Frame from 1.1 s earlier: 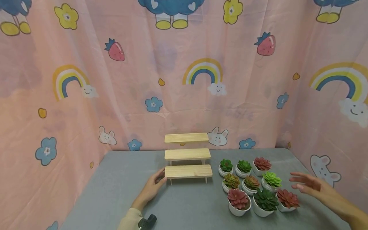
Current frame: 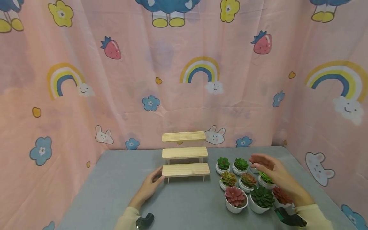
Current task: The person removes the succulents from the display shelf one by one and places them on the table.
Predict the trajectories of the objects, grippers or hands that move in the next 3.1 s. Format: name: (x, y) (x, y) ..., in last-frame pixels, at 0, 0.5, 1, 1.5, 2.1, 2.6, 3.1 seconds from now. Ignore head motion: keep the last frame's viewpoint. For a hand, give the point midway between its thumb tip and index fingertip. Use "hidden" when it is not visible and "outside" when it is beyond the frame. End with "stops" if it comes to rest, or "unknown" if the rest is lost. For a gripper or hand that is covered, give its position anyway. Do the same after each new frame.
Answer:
right hand: (257, 158) (249, 154) (238, 151) (230, 149) (217, 148) (210, 152) (206, 155)

